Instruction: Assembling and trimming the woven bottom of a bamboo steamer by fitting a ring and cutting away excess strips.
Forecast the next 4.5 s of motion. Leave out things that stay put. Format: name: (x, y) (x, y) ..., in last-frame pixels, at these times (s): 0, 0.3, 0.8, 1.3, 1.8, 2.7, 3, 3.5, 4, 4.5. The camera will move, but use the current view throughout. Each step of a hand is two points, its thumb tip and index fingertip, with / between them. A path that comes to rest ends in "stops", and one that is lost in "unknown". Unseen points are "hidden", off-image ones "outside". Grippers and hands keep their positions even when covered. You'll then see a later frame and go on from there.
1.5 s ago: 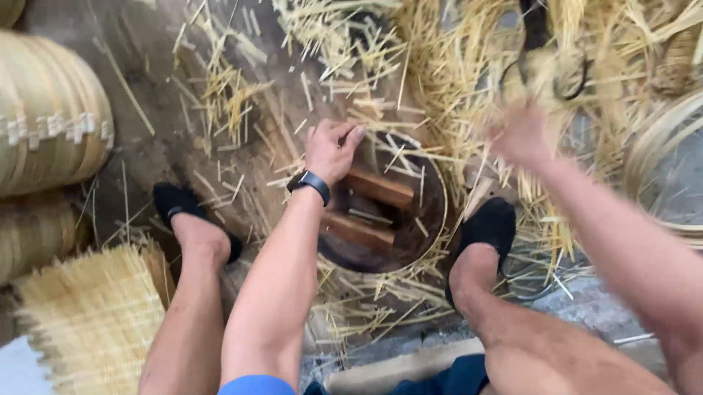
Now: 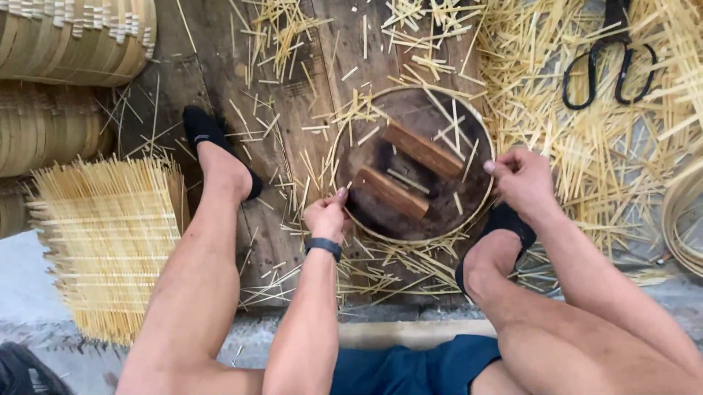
dark round wooden mold: (412, 165) (415, 138) (386, 140) (442, 110) (465, 213) (412, 151) (386, 157) (386, 157) (386, 157) hidden
round woven bamboo tray: (412, 167) (415, 138) (386, 142) (440, 82) (315, 131) hidden hidden hidden hidden hidden
square woven bamboo mat: (108, 247) (108, 247) (108, 247) (108, 247) (108, 247) (108, 247) (111, 283) (75, 280) (14, 171) (412, 135)
left hand: (344, 188)/(345, 199) (389, 208)/(386, 213) (363, 202)/(357, 200) (374, 135)/(367, 100) (295, 187)/(295, 180) (210, 257)/(137, 243) (167, 274)/(153, 264) (135, 253)/(128, 251) (1, 279)/(19, 298) (405, 208)/(414, 193)
right hand: (488, 164)/(494, 165) (482, 167)/(489, 165) (427, 151)/(443, 123) (402, 166)/(416, 136) (494, 227)/(486, 196) (511, 160)/(470, 151) (470, 190)/(461, 222) (460, 202)/(459, 217) (489, 181)/(485, 197) (538, 121)/(522, 127)

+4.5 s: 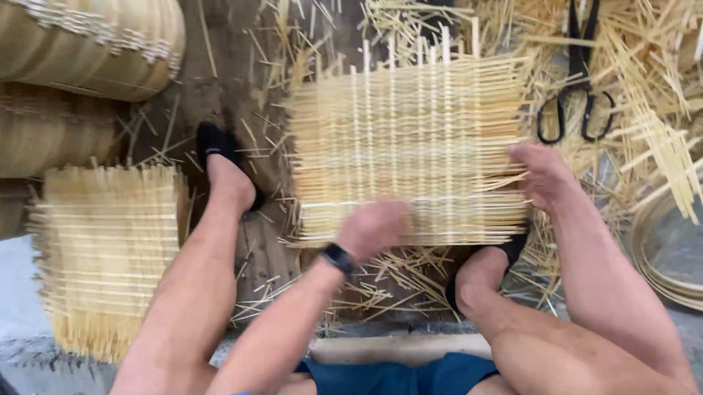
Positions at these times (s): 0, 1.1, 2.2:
square woven bamboo mat: (406, 151) (417, 149) (464, 190)
left hand: (397, 218)/(405, 204) (407, 235)/(428, 184) (512, 193)/(511, 106)
right hand: (516, 148)/(502, 154) (491, 166)/(496, 152) outside

